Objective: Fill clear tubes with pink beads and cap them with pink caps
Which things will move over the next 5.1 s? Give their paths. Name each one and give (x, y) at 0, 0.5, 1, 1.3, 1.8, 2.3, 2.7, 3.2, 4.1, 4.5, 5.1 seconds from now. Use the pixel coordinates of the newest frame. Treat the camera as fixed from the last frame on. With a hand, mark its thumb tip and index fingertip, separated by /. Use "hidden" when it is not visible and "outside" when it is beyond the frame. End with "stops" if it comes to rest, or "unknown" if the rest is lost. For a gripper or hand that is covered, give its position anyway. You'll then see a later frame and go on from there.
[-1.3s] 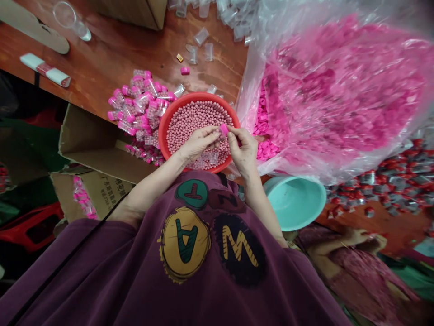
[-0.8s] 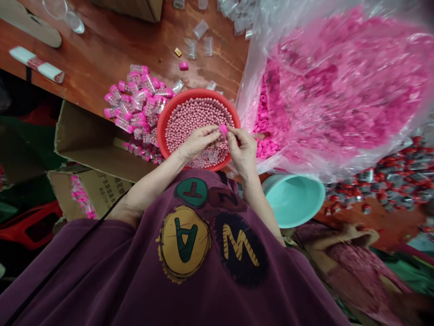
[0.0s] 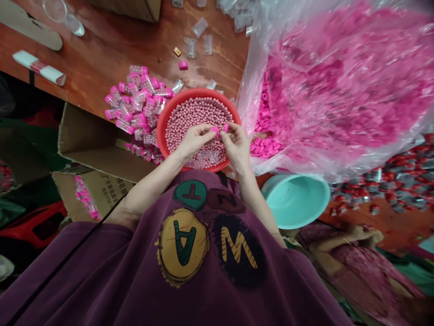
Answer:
clear plastic tubes: (212, 138) (211, 136) (157, 104) hidden hidden hidden hidden hidden hidden hidden hidden
pink cap: (215, 130) (213, 128) (158, 97) hidden hidden hidden hidden hidden hidden hidden hidden
clear plastic tubes: hidden hidden (212, 133) (212, 133) (210, 132) (216, 133) (221, 131) (221, 136) (221, 135) (221, 137) (218, 140)
pink caps: hidden hidden hidden hidden (256, 128) (252, 133) (253, 128) (253, 126) (235, 129) (227, 128) (224, 130)
left hand: (222, 132)/(219, 132) (220, 127)/(218, 130) (161, 105)/(161, 98) (192, 118)/(194, 116) (207, 134)/(210, 130) (214, 138)/(218, 134) (221, 138)/(224, 128) (223, 126)/(226, 134) (222, 130)/(225, 131) (229, 132)/(226, 131) (227, 131)/(224, 133)
right hand: (219, 131)/(222, 119) (205, 142)/(209, 128) (226, 122)/(228, 111) (257, 125)/(259, 121) (251, 132)/(257, 124) (248, 133)/(247, 129) (246, 126)/(245, 127) (257, 122)/(253, 122) (234, 128)/(242, 117) (231, 128)/(229, 129) (227, 132)/(223, 127)

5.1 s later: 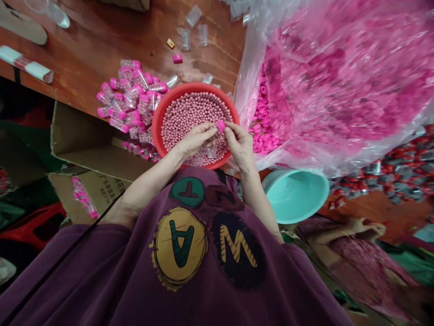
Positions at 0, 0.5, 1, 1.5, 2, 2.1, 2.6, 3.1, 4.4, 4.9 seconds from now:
clear plastic tubes: (214, 136) (213, 138) (211, 138) (213, 137) (149, 106) (141, 104) hidden hidden hidden hidden
pink caps: (220, 126) (219, 128) (215, 130) (215, 128) (150, 99) (141, 98) hidden hidden hidden hidden
clear plastic tubes: hidden hidden hidden hidden (203, 152) (203, 152) (215, 133) (216, 133) hidden (202, 117)
left hand: (223, 127)/(220, 129) (224, 129)/(220, 135) (221, 128)/(216, 136) (222, 128)/(218, 135) (158, 97)/(155, 102) (151, 99)/(145, 96) (207, 135)/(209, 129) (220, 138)/(219, 131) unknown
right hand: (224, 127)/(219, 123) (222, 132)/(216, 126) (216, 135)/(214, 125) (204, 144)/(212, 123) (210, 148)/(213, 139) (210, 156)/(210, 147) (216, 132)/(213, 129) (216, 133)/(215, 140) (250, 130)/(251, 126) (251, 127)/(250, 125)

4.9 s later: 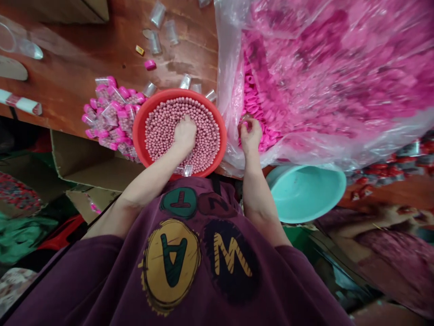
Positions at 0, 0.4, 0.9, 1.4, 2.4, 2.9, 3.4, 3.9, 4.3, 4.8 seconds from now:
clear plastic tubes: (188, 121) (188, 131) (194, 139) (192, 143) (190, 145) (196, 142) hidden hidden hidden hidden
pink caps: (247, 125) (248, 132) (198, 126) (194, 130) (195, 135) (197, 133) hidden hidden hidden hidden
clear plastic tubes: hidden hidden hidden hidden hidden hidden (187, 152) (199, 143) (191, 135) (199, 140)
left hand: (191, 124)/(194, 127) (197, 138)/(196, 125) (195, 145)/(202, 133) (202, 137)/(199, 137) (199, 134)/(197, 141) (200, 134)/(200, 139) unknown
right hand: (244, 123)/(243, 121) (252, 119)/(245, 119) (197, 129)/(199, 120) (195, 132)/(195, 128) (200, 137)/(197, 125) (192, 148)/(196, 129) (187, 155)/(187, 144) (195, 149)/(196, 137) (208, 143)/(202, 129) (247, 127)/(247, 130)

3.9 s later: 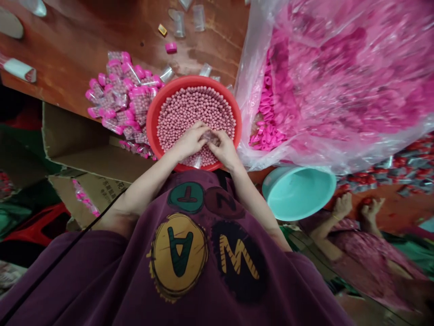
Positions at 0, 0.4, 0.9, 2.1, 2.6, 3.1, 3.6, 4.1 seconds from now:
clear plastic tubes: (211, 137) (203, 127) (210, 134) (214, 134) (210, 136) (210, 138) (210, 136) (157, 108)
pink caps: hidden hidden (256, 129) (220, 123) (215, 125) (215, 129) (211, 127) (161, 102)
left hand: (205, 140)/(212, 133) (202, 129)/(206, 132) (213, 140)/(214, 133) (218, 129)/(219, 129) (219, 127)/(218, 129) (218, 128)/(217, 133) (218, 128)/(214, 135) (166, 99)/(163, 105)
right hand: (205, 142)/(207, 130) (221, 137)/(217, 122) (255, 126)/(254, 130) (221, 127)/(219, 119) (219, 129)/(212, 124) (223, 130)/(226, 116) (202, 139)/(207, 125) (194, 139)/(188, 130)

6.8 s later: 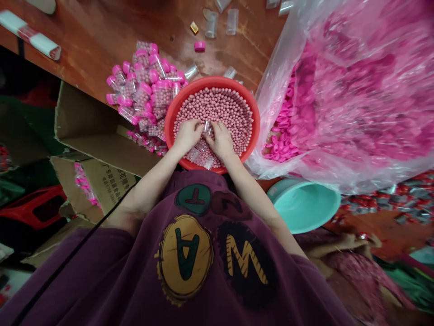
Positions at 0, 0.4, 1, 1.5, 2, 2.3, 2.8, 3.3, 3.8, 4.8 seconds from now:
clear plastic tubes: (207, 129) (215, 124) (222, 123) (232, 132) (225, 132) (228, 131) (228, 134) (230, 131) stops
pink caps: hidden hidden (272, 140) (260, 130) (232, 123) (240, 126) (238, 124) (242, 125) (238, 121) (238, 121)
left hand: (201, 124)/(201, 128) (221, 124)/(218, 121) (229, 128)/(224, 119) (235, 130)/(232, 125) (227, 127)/(224, 123) (229, 130)/(229, 124) (227, 129)/(232, 125) (225, 127)/(229, 123) (237, 123)/(237, 119) (239, 120)/(238, 117)
right hand: (206, 135)/(207, 122) (216, 137)/(214, 126) (272, 139)/(270, 139) (271, 122)/(269, 113) (235, 129)/(232, 122) (236, 128)/(240, 117) (240, 129)/(239, 120) (241, 129)/(238, 120) (246, 123)/(237, 119) (242, 129)/(234, 118)

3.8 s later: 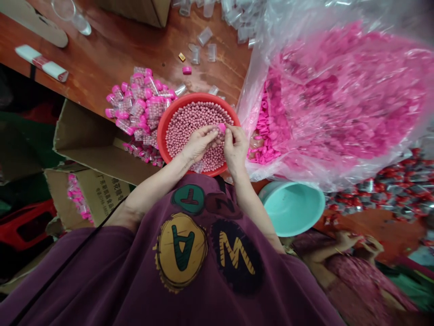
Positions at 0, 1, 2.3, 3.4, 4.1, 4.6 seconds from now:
clear plastic tubes: (216, 137) (215, 137) (209, 141) (213, 145) stops
pink caps: (221, 128) (220, 128) (216, 135) stops
left hand: (221, 130)/(221, 127) (222, 127)/(221, 125) (217, 138)/(213, 133) (215, 138)/(217, 138) (221, 139)/(220, 141) (219, 138)/(217, 143)
right hand: (227, 129)/(220, 126) (223, 134)/(217, 125) (213, 140)/(218, 127) (201, 151)/(214, 127) (219, 139)/(215, 131) (217, 140)/(213, 131)

